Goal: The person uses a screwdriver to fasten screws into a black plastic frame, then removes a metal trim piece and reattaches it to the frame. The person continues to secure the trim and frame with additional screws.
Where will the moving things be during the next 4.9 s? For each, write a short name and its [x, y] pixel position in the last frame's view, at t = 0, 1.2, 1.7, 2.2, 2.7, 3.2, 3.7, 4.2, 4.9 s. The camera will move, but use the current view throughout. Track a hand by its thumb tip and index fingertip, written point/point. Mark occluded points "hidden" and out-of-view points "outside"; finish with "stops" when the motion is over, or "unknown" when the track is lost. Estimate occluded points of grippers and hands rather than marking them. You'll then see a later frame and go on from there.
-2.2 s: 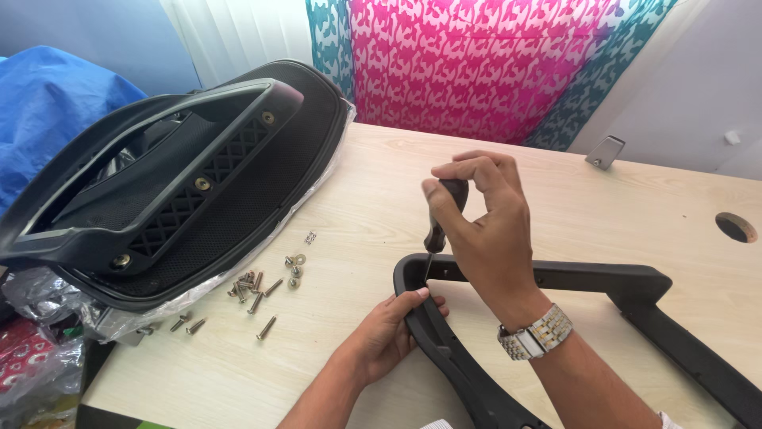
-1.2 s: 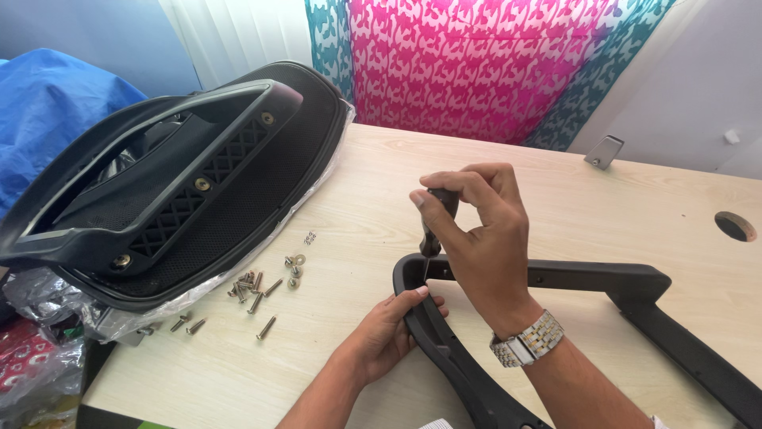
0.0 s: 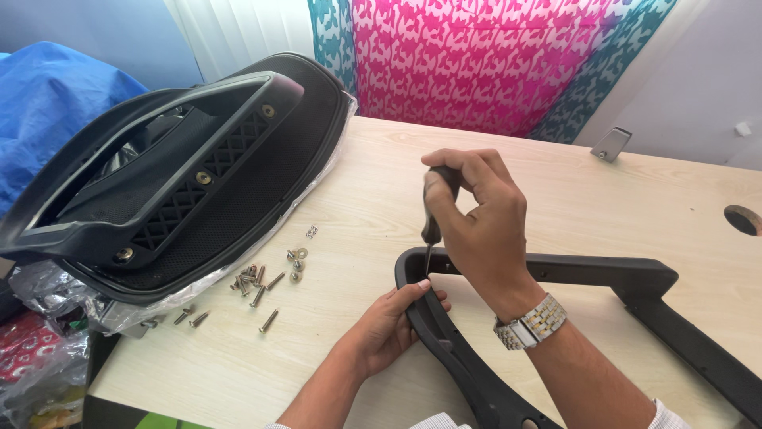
right hand: [433, 179]/[429, 161] [415, 189]/[415, 177] [429, 183]/[429, 152] [442, 173]/[431, 157] [427, 179]/[429, 164] [425, 183]/[436, 169] [423, 194]/[433, 172] [417, 188]/[418, 167] [423, 184]/[415, 162]

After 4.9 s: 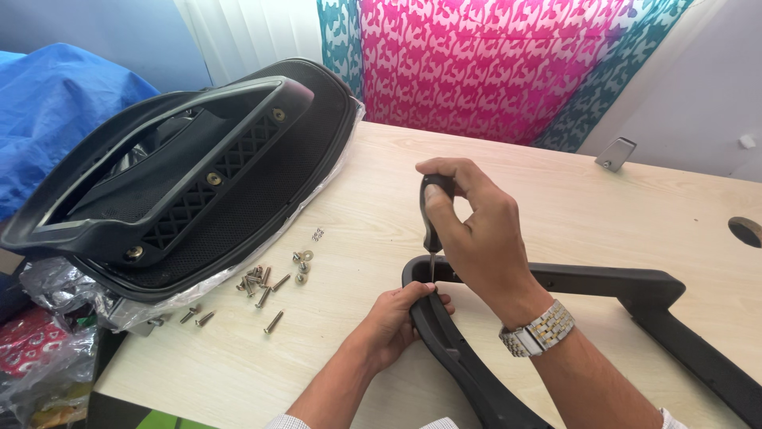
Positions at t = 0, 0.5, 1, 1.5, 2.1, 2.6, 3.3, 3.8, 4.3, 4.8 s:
right hand: [431, 191]/[423, 170] [446, 186]/[436, 176] [440, 198]/[438, 178] [428, 201]/[436, 180] [425, 193]/[433, 175] [429, 194]/[434, 175] [439, 194]/[434, 178] [427, 198]/[437, 177] [432, 193]/[436, 176] [441, 189]/[435, 169]

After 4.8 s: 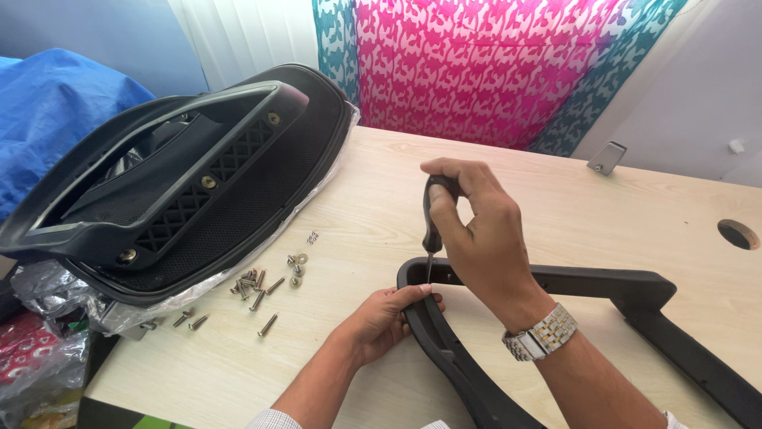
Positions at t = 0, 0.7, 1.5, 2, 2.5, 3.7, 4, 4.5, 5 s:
right hand: [434, 190]/[428, 169] [412, 204]/[420, 181] [432, 199]/[427, 177] [435, 193]/[436, 170] [427, 197]/[426, 174] [434, 196]/[426, 173] stops

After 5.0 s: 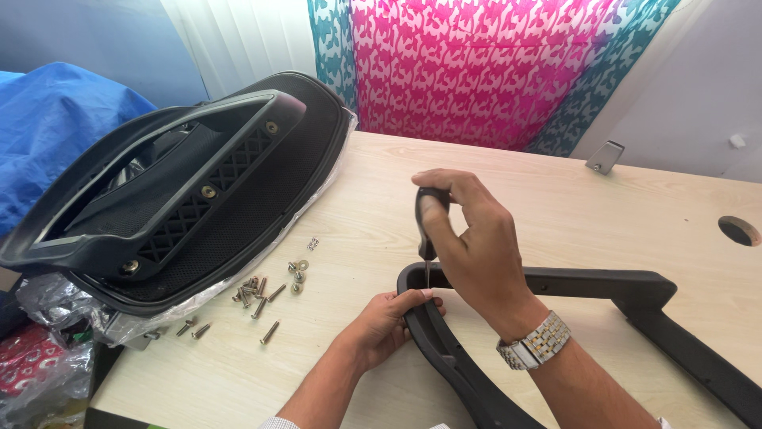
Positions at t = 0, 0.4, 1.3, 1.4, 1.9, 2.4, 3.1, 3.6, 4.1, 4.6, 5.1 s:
black-handled screwdriver: [427, 245] [429, 243] [442, 232] [443, 233] [463, 220] [503, 217] [557, 322] [519, 340] stops
black plastic armrest frame: [560, 282] [562, 280] [565, 278] [566, 279] [585, 278] [537, 276] [539, 279] [539, 279] [550, 286] [540, 286] [534, 273]
small metal screw: hidden hidden hidden hidden hidden [424, 272] [363, 323] [383, 355] [410, 398] [330, 360] hidden
left hand: [429, 289]/[436, 299] [426, 296]/[436, 299] [433, 298]/[431, 287] [434, 298]/[421, 283] [427, 296]/[413, 261] [429, 280]/[423, 274] [386, 301]/[387, 296] [387, 328]/[388, 327] [441, 374]/[439, 375] [353, 339]/[352, 336] [289, 243]/[289, 241]
right hand: [430, 202]/[422, 179] [424, 205]/[420, 174] [434, 204]/[443, 167] [437, 203]/[443, 167] [469, 185]/[483, 145] [540, 180]/[559, 153] [622, 318]/[639, 320] [548, 386]/[567, 360] [477, 380]/[471, 361] [414, 366]/[411, 347] [420, 353]/[414, 314]

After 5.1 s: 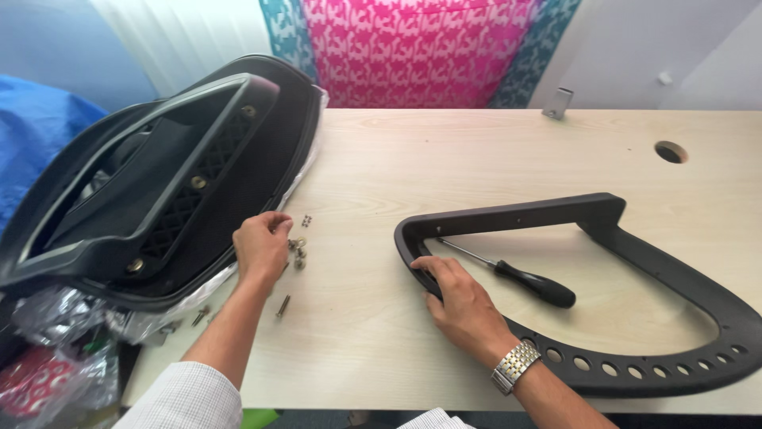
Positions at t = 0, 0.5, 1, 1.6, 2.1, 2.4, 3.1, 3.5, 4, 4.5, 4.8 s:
small metal screw: hidden hidden hidden [293, 225] [293, 225] [293, 225] [293, 225] [295, 223] [295, 219] [304, 205] [306, 202]
left hand: [289, 223]/[288, 221] [292, 221]/[294, 223] [287, 220]/[291, 218] [353, 262]/[348, 252] [349, 328]/[316, 306] [336, 310]/[308, 287] [285, 219]/[284, 211] [289, 224]/[289, 225] [294, 223]/[293, 221] [299, 204]/[298, 204] [300, 197]/[301, 198]

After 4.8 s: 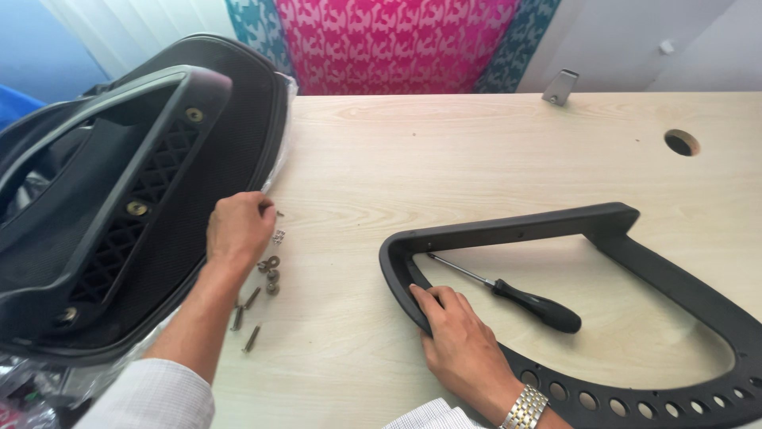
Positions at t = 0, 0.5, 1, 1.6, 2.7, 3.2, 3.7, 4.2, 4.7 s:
black-handled screwdriver: [507, 291] [507, 291] [503, 293] [537, 294] [340, 299] [331, 304] [331, 325] stops
black plastic armrest frame: [518, 229] [518, 229] [521, 232] [513, 219] [521, 220] [519, 215] [531, 216] [509, 210] [505, 210]
left hand: [270, 209]/[272, 209] [404, 292]/[381, 300] [463, 330]/[458, 332] [451, 312]/[452, 316] [349, 311]/[334, 318] [342, 314]/[319, 311] [423, 337]/[426, 329] [460, 340]/[465, 331] [455, 331]/[461, 320]
right hand: [422, 336]/[414, 285] [437, 352]/[429, 296] [524, 314]/[524, 270] [563, 315]/[569, 324] [437, 362]/[464, 295] [463, 363]/[459, 310] [473, 361]/[464, 304] [475, 382]/[454, 322] [477, 383]/[455, 324]

